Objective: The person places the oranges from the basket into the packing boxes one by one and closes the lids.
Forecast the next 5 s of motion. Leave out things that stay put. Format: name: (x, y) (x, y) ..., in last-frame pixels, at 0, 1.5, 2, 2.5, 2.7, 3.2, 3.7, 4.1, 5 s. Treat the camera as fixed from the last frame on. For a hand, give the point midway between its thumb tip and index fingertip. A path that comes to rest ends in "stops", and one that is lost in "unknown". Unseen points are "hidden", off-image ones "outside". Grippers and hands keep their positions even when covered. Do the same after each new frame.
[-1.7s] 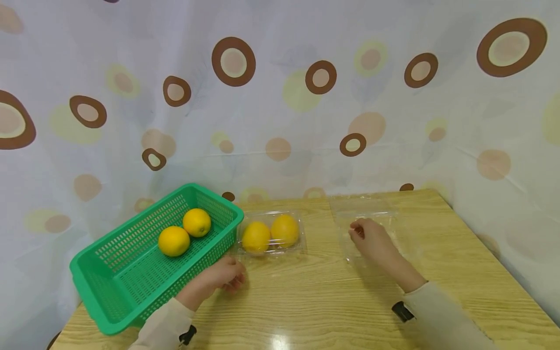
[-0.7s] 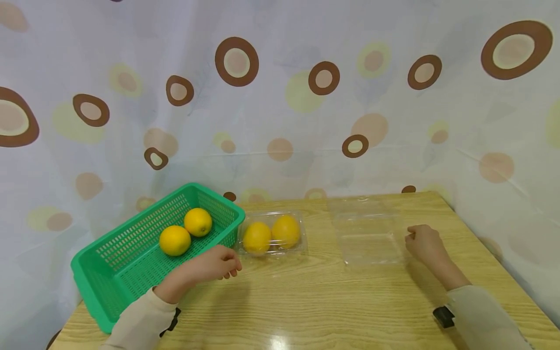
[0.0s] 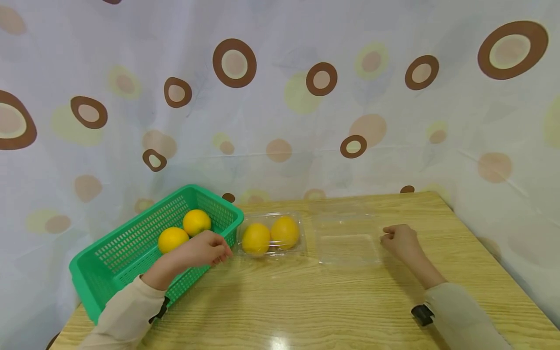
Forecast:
orange: (172, 240) (172, 240) (175, 243) (175, 245) (177, 247) (178, 249) (176, 250) (177, 238) (226, 199)
left hand: (237, 249) (186, 224) (186, 235) (186, 235) (189, 238) (192, 239) (192, 236) (192, 227) (239, 198)

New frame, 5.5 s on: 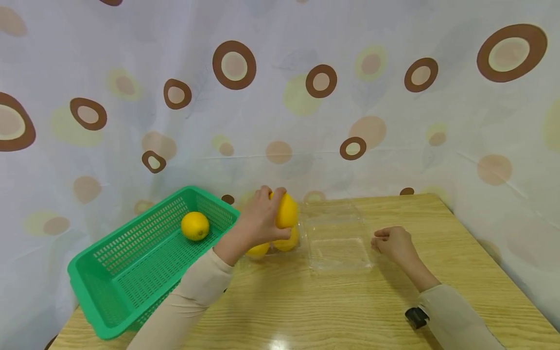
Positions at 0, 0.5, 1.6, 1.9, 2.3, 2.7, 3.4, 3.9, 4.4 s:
orange: (283, 211) (333, 231) (350, 245) stops
left hand: (294, 209) (340, 228) (359, 240) (363, 240) (363, 238) (359, 239) (343, 238) (331, 234) (298, 213)

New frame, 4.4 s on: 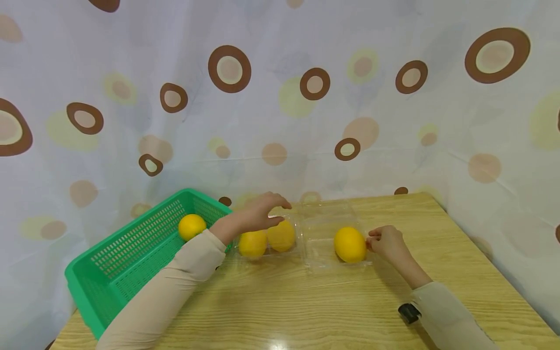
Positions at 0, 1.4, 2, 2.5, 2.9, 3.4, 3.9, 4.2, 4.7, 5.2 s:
orange: (192, 227) (192, 227) (194, 229) (190, 233) (191, 236) (193, 232) (195, 217) (205, 208) (243, 198) (281, 208)
left hand: (294, 213) (213, 209) (209, 224) (204, 226) (206, 226) (208, 225) (210, 214) (218, 206) (256, 197) (293, 207)

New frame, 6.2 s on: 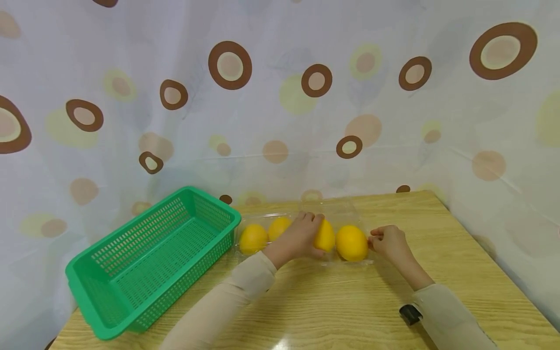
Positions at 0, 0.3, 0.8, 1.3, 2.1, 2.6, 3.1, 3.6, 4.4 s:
left hand: (329, 234) (331, 236) (331, 239) (332, 238) (332, 235) (320, 212) (312, 211) stops
right hand: (373, 235) (374, 235) (374, 235) (374, 235) (373, 234) (372, 220) (367, 212) (362, 210) (363, 204)

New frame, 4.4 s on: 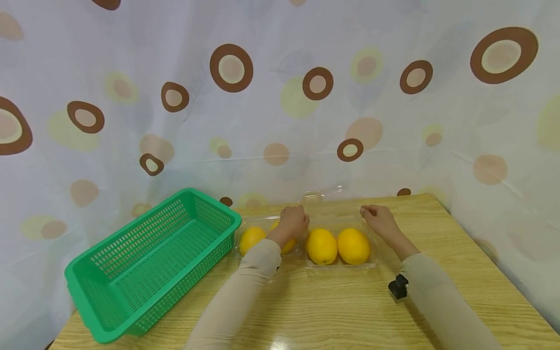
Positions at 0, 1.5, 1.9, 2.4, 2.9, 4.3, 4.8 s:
left hand: (310, 216) (307, 201) (311, 216) (315, 231) (315, 246) (319, 264) (320, 264)
right hand: (364, 206) (376, 198) (377, 211) (374, 225) (370, 235) (378, 247) (375, 254)

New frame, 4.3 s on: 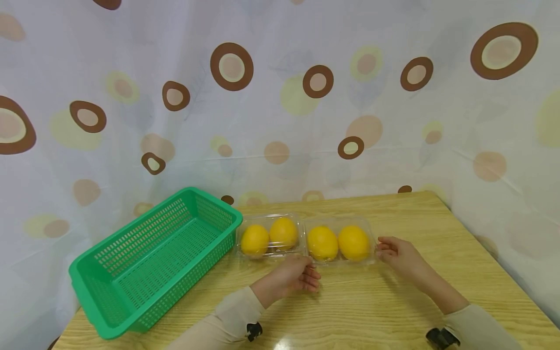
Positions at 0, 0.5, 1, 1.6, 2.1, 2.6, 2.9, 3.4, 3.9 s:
orange: (354, 242) (354, 242) (354, 242) (354, 240) (354, 237) (353, 234) stops
clear plastic clamshell box: (339, 242) (339, 243) (339, 243) (340, 240) (340, 238) (339, 234) stops
left hand: (320, 261) (321, 261) (323, 261) (323, 257) (323, 256) (323, 252) stops

